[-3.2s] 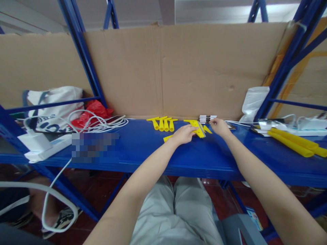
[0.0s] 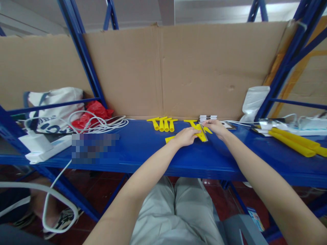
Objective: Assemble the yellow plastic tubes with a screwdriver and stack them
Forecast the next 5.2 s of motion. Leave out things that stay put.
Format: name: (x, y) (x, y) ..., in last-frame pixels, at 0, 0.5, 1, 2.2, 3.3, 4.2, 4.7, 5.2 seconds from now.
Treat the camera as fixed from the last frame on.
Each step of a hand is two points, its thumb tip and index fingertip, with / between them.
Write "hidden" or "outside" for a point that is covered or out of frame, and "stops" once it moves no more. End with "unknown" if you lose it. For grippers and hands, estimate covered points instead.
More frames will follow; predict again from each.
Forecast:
yellow T-shaped plastic tube: (190, 135) (190, 135) (190, 135) (188, 133) (176, 125) (182, 135) stops
left hand: (197, 135)/(201, 133) (197, 135)/(202, 133) (197, 134)/(201, 131) (192, 133)/(197, 123) (182, 119)/(183, 115) (191, 129)/(189, 128) (193, 131)/(193, 129) (193, 131)/(193, 128)
right hand: (203, 125)/(201, 126) (199, 127)/(199, 128) (199, 125)/(201, 122) (199, 124)/(198, 126) (222, 130)/(219, 130) unknown

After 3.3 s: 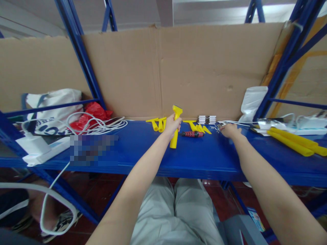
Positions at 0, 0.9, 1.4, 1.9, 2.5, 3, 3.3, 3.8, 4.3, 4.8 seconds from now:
yellow T-shaped plastic tube: (175, 125) (181, 136) (182, 136) (182, 136) (182, 136) (183, 136) (183, 136) (180, 134) stops
left hand: (181, 120)/(182, 116) (190, 130)/(188, 128) (192, 131)/(192, 129) (192, 131)/(192, 129) (192, 131)/(193, 129) (193, 130)/(193, 128) (194, 130)/(193, 127) (187, 127)/(185, 126) stops

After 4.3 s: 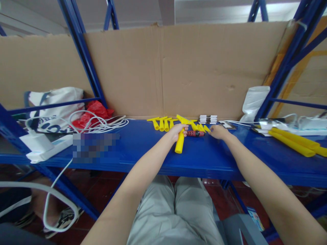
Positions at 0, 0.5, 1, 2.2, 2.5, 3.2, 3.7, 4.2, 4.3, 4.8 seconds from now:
red and black screwdriver: (193, 133) (194, 132) (212, 118) (210, 115) (210, 115) (211, 116) (209, 115) (209, 114) (209, 113) (209, 116)
right hand: (208, 132)/(208, 132) (198, 134)/(200, 133) (224, 105)/(226, 111) (223, 105)/(224, 109) (222, 108)/(222, 108) (224, 105)/(224, 108) (222, 104)/(225, 110) (224, 103)/(222, 109) stops

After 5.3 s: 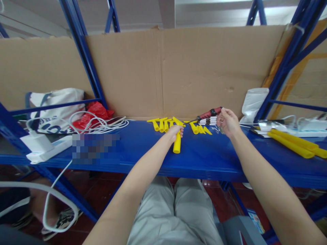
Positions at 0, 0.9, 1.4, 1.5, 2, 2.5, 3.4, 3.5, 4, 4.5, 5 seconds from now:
red and black screwdriver: (207, 114) (207, 116) (207, 115) (207, 115) (209, 118) (207, 116) (209, 117) (209, 116) (210, 117) (210, 121) (210, 121)
right hand: (220, 107)/(222, 112) (220, 108)/(223, 113) (219, 107)/(221, 113) (219, 107)/(222, 113) (221, 106)/(225, 116) (220, 107)/(223, 114) (221, 106)/(220, 112) (220, 106)/(220, 113) (219, 108)/(223, 115) (217, 111)/(223, 118) (218, 112)/(221, 117)

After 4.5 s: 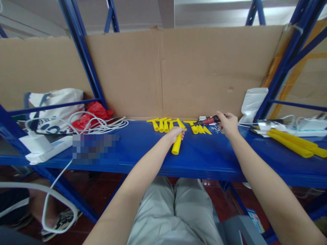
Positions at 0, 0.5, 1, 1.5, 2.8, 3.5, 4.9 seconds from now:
red and black screwdriver: (209, 120) (210, 121) (210, 122) (209, 118) (215, 121) (196, 133) (195, 135)
left hand: (185, 131)/(184, 129) (185, 130)/(184, 129) (185, 130)/(184, 128) (185, 130)/(184, 128) (186, 129)/(185, 127) (186, 128)/(185, 126) (188, 131)/(188, 123)
right hand: (216, 111)/(223, 118) (218, 112)/(220, 117) (216, 112)/(219, 118) (215, 109)/(218, 115) (223, 109)/(225, 114) (198, 128)/(205, 132) unknown

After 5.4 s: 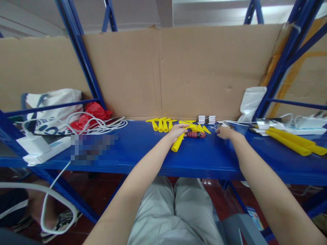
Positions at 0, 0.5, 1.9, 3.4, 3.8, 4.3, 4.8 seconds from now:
yellow T-shaped plastic tube: (181, 137) (181, 136) (185, 133) (184, 131) (177, 129) stops
left hand: (188, 131)/(189, 125) (188, 132)/(190, 124) (191, 130)/(195, 123) (185, 131)/(197, 122) (181, 127)/(185, 115) stops

